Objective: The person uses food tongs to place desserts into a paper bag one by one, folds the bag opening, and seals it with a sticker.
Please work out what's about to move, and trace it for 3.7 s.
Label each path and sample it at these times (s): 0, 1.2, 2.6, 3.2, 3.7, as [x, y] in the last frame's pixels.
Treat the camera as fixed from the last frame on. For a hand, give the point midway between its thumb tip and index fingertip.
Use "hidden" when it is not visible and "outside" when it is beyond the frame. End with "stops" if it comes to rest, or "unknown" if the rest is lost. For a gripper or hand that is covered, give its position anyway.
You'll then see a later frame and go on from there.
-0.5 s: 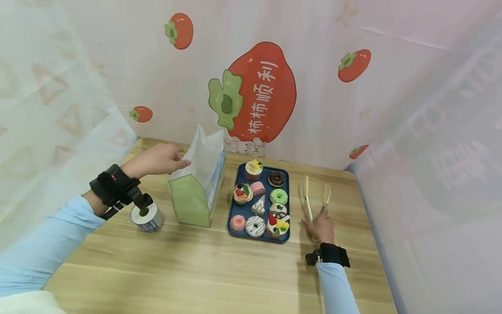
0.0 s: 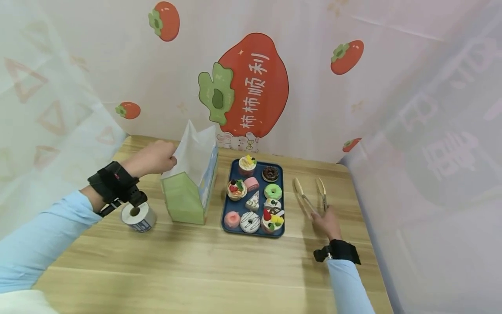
metal tongs with cream tips: [314, 199] [293, 240] [292, 194] [233, 151] [224, 162]
cupcake with strawberry and yellow fruit topping: [273, 221] [273, 221] [265, 171] [201, 142] [198, 167]
right hand: [317, 212] [304, 252] [307, 207] [252, 151] [240, 159]

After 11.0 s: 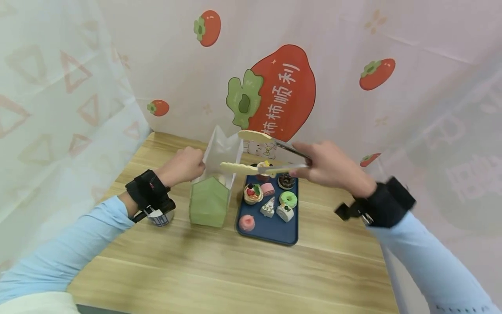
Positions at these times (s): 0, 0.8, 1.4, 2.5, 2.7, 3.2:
metal tongs with cream tips: [268, 156] [308, 227] [304, 227] [287, 163] [268, 151] [237, 149]
white roll cake with green garnish: [285, 213] [285, 213] [285, 211] [250, 147] [233, 147] [220, 159]
right hand: [285, 165] [322, 245] [317, 245] [308, 175] [287, 156] [249, 136]

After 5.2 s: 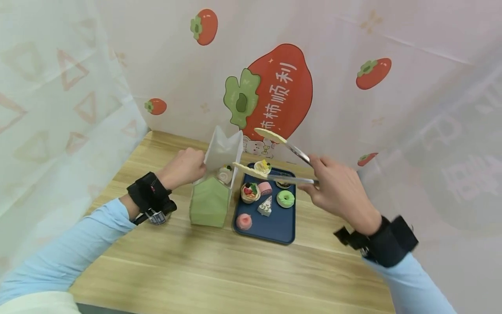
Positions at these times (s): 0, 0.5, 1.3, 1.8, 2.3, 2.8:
metal tongs with cream tips: [278, 160] [273, 222] [266, 230] [276, 223] [293, 177] [252, 152]
small pink donut: [244, 222] [244, 222] [245, 220] [251, 210] [258, 160] [226, 155]
right hand: [300, 176] [288, 234] [280, 243] [292, 234] [312, 190] [268, 153]

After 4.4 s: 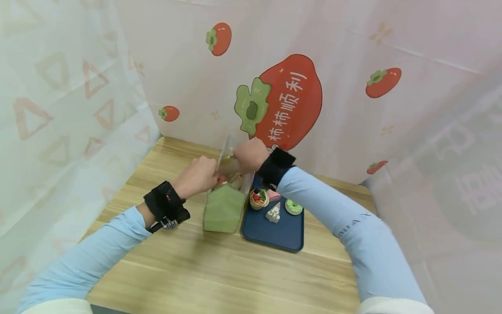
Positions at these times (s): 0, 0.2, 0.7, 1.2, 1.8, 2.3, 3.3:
metal tongs with cream tips: [231, 169] [242, 159] [289, 161] [305, 199] [294, 225] [295, 225] [272, 156]
white triangular cake slice: [273, 214] [273, 214] [273, 214] [273, 214] [273, 214] [278, 214] [247, 159]
right hand: [239, 164] [254, 161] [308, 175] [319, 214] [303, 239] [304, 242] [287, 160]

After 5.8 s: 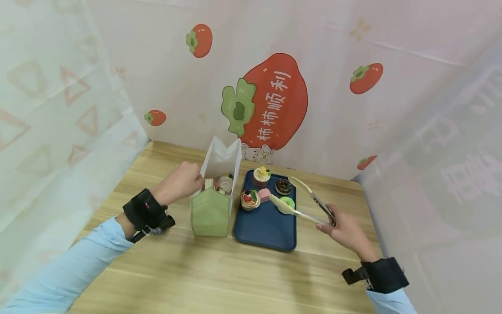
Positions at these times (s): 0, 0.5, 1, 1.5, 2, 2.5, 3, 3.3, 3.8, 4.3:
metal tongs with cream tips: [304, 203] [303, 216] [303, 216] [310, 203] [293, 169] [245, 161] [221, 173] [219, 178] [233, 167] [280, 156]
green donut: [286, 205] [286, 205] [285, 205] [289, 190] [264, 157] [224, 167] [212, 177] [210, 177] [225, 192] [225, 192]
left hand: [193, 179] [192, 180] [191, 180] [195, 176] [201, 173] [206, 176] [200, 179] [197, 178] [201, 177] [208, 175]
right hand: [318, 217] [315, 230] [314, 229] [327, 215] [312, 178] [262, 160] [228, 162] [222, 167] [249, 163] [300, 170]

